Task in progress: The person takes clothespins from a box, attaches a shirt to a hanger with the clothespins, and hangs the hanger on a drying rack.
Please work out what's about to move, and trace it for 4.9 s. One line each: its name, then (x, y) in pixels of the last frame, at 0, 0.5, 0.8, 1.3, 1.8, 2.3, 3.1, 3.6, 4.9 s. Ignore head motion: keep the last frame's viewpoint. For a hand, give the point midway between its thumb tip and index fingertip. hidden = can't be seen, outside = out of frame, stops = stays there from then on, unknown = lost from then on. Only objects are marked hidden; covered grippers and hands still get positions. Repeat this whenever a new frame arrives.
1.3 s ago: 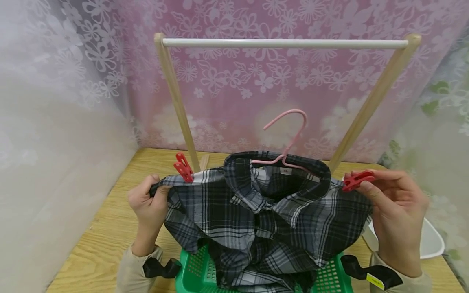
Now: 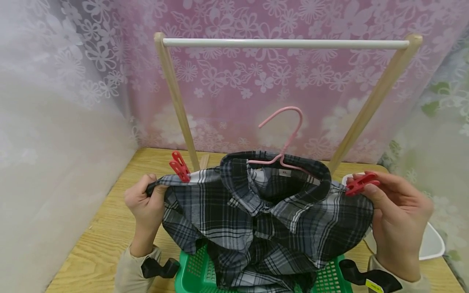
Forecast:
left hand: (168, 186) (168, 186) (167, 185) (168, 183) (168, 183) (168, 184) (166, 184) (158, 181) (154, 184)
right hand: (372, 175) (372, 175) (370, 178) (359, 194) (358, 191) stops

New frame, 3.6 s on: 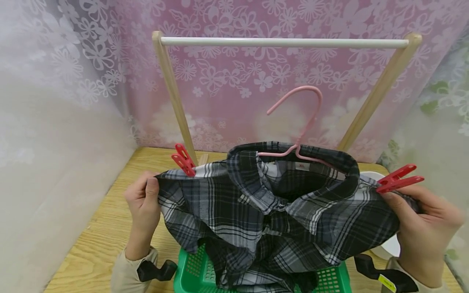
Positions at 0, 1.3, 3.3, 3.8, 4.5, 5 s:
green plastic basket: (262, 269) (262, 269) (259, 276) (259, 275) (247, 276) (230, 276)
left hand: (164, 178) (161, 181) (190, 221) (190, 220) (183, 219) (171, 225)

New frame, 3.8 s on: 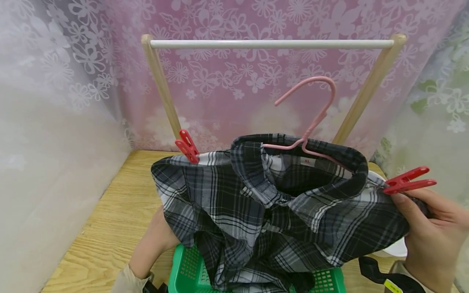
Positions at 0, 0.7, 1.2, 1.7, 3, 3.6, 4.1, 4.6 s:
green plastic basket: (256, 269) (244, 268) (227, 266) (224, 263) (209, 259) (204, 259) (195, 256) (177, 253)
left hand: (192, 209) (185, 208) (173, 212) (173, 215) (152, 231) (146, 241) (140, 240) (123, 228)

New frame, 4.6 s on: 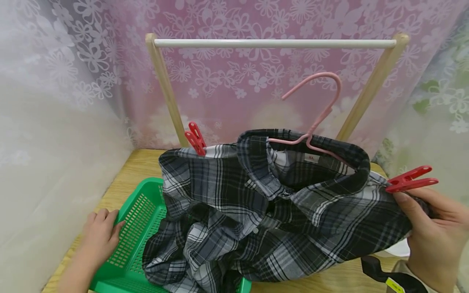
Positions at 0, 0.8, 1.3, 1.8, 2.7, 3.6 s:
green plastic basket: (180, 244) (173, 241) (167, 238) (155, 236) (150, 234) hidden
left hand: (129, 218) (112, 227) (111, 223) (110, 209) (76, 225) unknown

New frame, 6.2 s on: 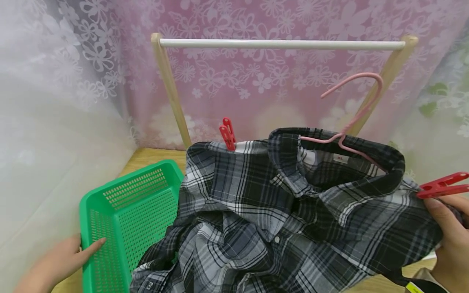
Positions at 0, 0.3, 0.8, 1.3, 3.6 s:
green plastic basket: (148, 231) (147, 233) (145, 234) (146, 227) (116, 224)
left hand: (102, 244) (100, 248) (98, 272) (93, 254) (51, 247)

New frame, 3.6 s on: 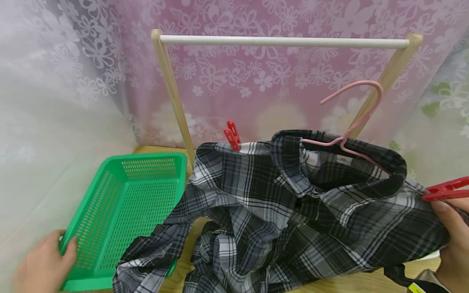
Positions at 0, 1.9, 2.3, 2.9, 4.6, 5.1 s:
pink hanger: (344, 138) hidden hidden (342, 142) (337, 140) (335, 142)
green plastic basket: (132, 217) (98, 203) stops
left hand: (77, 235) (141, 217) (135, 227) (186, 259) (150, 142) (163, 115)

